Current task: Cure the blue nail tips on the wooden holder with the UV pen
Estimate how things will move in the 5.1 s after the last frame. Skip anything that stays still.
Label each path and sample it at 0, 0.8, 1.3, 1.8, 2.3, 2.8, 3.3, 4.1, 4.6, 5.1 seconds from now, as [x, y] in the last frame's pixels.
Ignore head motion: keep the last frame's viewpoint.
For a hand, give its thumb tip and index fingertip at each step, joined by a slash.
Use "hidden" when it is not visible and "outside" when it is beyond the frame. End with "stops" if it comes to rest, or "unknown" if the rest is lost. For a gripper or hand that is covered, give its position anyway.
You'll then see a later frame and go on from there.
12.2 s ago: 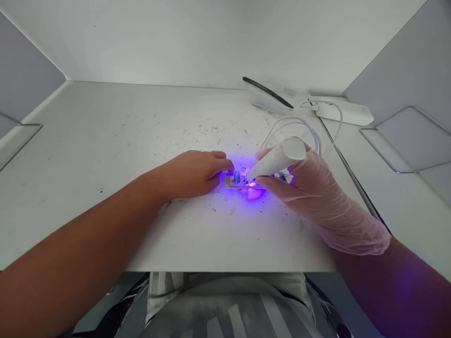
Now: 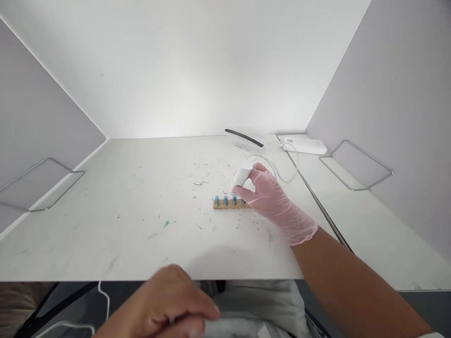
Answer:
left hand: [192, 298]/[210, 299] [201, 182]/[206, 172] [215, 209]/[217, 200] [216, 207]/[216, 204] [213, 208]/[216, 204] [201, 189]/[209, 194] [208, 189]/[213, 188] [208, 189]/[214, 187] [209, 188]/[214, 186] [205, 188]/[213, 185]

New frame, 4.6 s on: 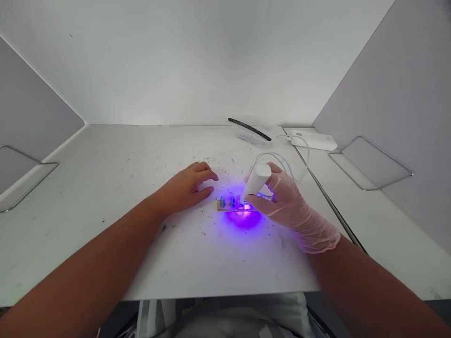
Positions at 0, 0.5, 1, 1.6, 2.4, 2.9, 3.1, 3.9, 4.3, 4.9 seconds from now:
left hand: [212, 187]/[216, 184] [207, 186]/[216, 182] [203, 190]/[215, 183] [207, 187]/[213, 179] [209, 187]/[214, 180] [210, 188]/[214, 180] stops

